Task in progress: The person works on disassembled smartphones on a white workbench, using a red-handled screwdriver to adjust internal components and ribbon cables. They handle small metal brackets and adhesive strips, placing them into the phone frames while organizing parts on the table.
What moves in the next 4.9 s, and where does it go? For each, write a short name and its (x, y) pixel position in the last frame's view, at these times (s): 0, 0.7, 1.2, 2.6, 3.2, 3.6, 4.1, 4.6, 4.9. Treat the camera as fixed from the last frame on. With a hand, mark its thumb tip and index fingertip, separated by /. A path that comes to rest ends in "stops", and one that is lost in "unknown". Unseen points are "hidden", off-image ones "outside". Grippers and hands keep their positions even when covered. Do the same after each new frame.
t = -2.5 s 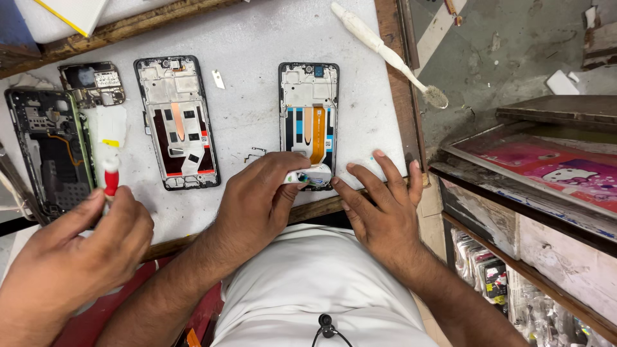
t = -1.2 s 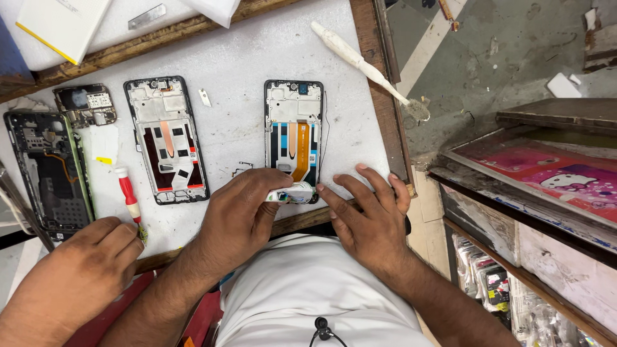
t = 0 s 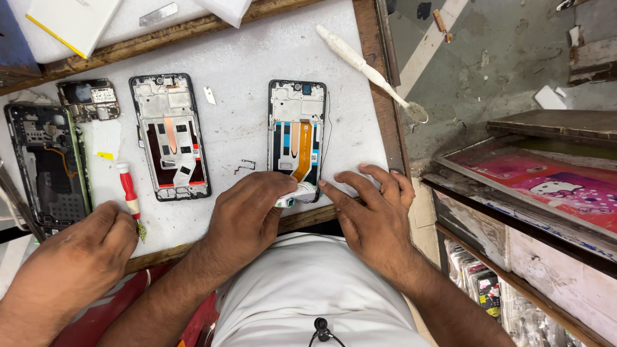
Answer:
white glue tube: (297, 195) (298, 178) (301, 177) (304, 156) (305, 142) (305, 135) (266, 100) hidden hidden
left hand: (281, 200)/(292, 184) (281, 183)/(292, 165) (277, 187)/(294, 165) (280, 161)/(296, 144) (281, 149)/(296, 130) (283, 140)/(296, 121) (264, 95)/(266, 81) outside (307, 211)/(307, 186)
right hand: (341, 207)/(322, 186) (339, 206)/(323, 187) (338, 209)/(321, 190) (338, 210)/(323, 190) (337, 210)/(324, 190) (337, 210)/(323, 190) (342, 206)/(326, 184) (353, 181)/(331, 150) (354, 172)/(323, 146)

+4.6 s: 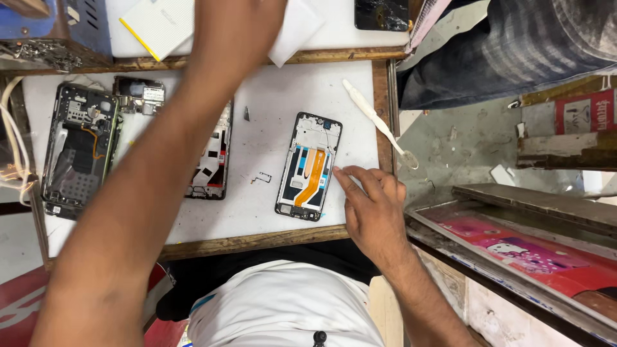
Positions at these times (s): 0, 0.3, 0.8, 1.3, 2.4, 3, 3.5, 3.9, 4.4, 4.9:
left hand: (272, 30)/outside (310, 220)/(313, 197) (325, 231)/(322, 202) (316, 236)/(317, 213) (312, 225)/(313, 206) stops
right hand: (351, 199)/(335, 169) (352, 191)/(328, 165) (353, 185)/(331, 154) (348, 212)/(325, 189) (345, 218)/(330, 197) (340, 215)/(329, 203) (329, 203)/(330, 196) (329, 200)/(333, 183) (339, 209)/(331, 199) (339, 223)/(327, 203)

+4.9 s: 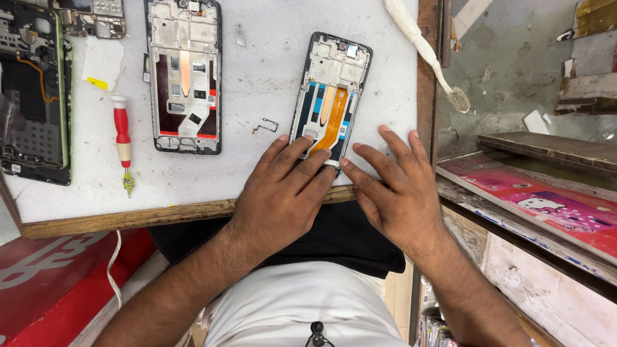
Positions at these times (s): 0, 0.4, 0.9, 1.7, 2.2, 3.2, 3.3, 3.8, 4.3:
red-handled screwdriver: (123, 142) (123, 142) (123, 142) (123, 142) (123, 142) (305, 156) (308, 157) (309, 159) (311, 166)
left hand: (325, 185)/(327, 168) (324, 179)/(326, 161) (341, 160)/(325, 153) (295, 284)/(324, 235) (242, 247)/(247, 219) (329, 162)/(318, 147) (332, 162)/(322, 146) (333, 162)/(324, 146) (333, 166)/(328, 149)
right hand: (353, 188)/(342, 165) (357, 195)/(341, 174) (409, 187)/(409, 184) (299, 277)/(296, 278) (297, 270)/(304, 275) (376, 142)/(377, 127) (370, 144)/(362, 121) (354, 151)/(353, 121) (344, 155)/(354, 119)

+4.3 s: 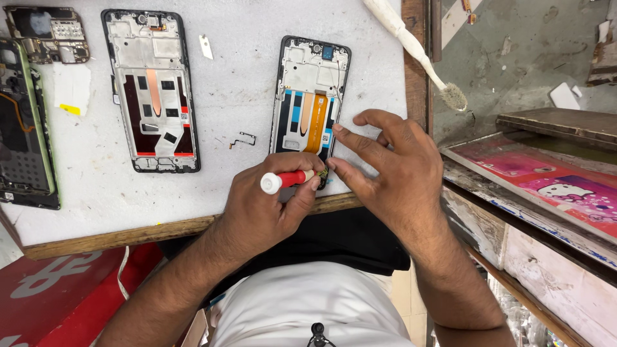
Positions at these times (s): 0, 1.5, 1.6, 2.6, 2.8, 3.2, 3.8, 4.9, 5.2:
red-handled screwdriver: (297, 178) (281, 182) (277, 197) (264, 225) (301, 236) (300, 252) (301, 255) (314, 259) (311, 254)
left hand: (316, 180)/(309, 164) (307, 186)/(300, 176) (302, 192)/(299, 179) (292, 222)/(290, 206) (318, 218)/(314, 210) (320, 212)/(316, 209) (318, 213)/(314, 213) (324, 210)/(319, 213) (324, 209)/(319, 206)
right hand: (330, 166)/(338, 129) (334, 166)/(361, 152) (330, 167)/(361, 154) stops

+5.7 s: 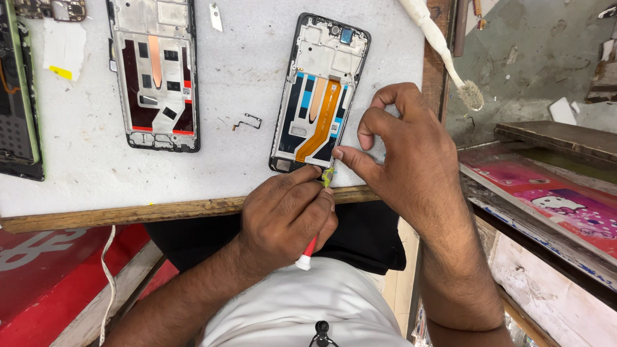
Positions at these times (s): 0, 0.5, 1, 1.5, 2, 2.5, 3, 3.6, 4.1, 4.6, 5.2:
red-handled screwdriver: (311, 244) (317, 245) (291, 218) (319, 202) (317, 201) (318, 195) (278, 217) (309, 51) outside stops
left hand: (331, 194)/(325, 196) (333, 198)/(328, 194) (326, 213)/(320, 201) (329, 201)/(326, 193) (327, 201)/(326, 191) (322, 205)/(325, 194) (302, 208)/(308, 195) unknown
right hand: (338, 156)/(373, 147) (336, 156)/(373, 147) (338, 154)/(375, 144) (336, 152)/(374, 139) (350, 109)/(390, 107) (353, 90)/(381, 97) (405, 91)/(399, 97) (419, 169)/(399, 182) (496, 191)/(461, 198) (442, 157)/(425, 168) (455, 173)/(432, 185)

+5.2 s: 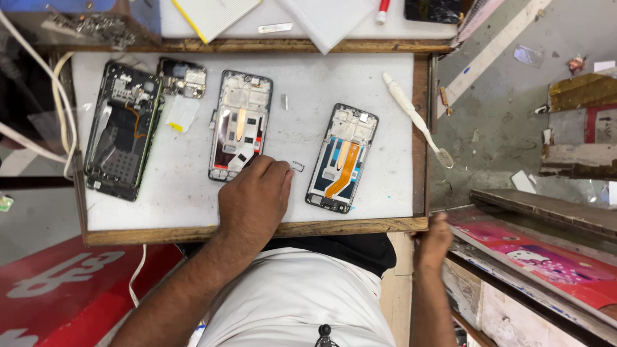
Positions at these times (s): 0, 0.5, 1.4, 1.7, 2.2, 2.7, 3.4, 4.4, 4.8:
small black flex cable bracket: (296, 167) (298, 167) (331, 174) (324, 171) (336, 139) hidden hidden hidden hidden
left hand: (292, 175)/(285, 170) (290, 165)/(290, 155) (323, 169)/(327, 163) (317, 164)/(321, 159) (331, 144)/(335, 122) (346, 141)/(357, 117) (349, 143)/(357, 118) (344, 162)/(333, 166) (343, 163)/(332, 169)
right hand: (444, 213)/(426, 224) (479, 215)/(464, 224) (393, 178)/(413, 147) (369, 168)/(370, 136) (359, 161)/(356, 135) (361, 156)/(355, 136) (355, 157)/(354, 136) (360, 146)/(373, 107) (351, 148)/(359, 105)

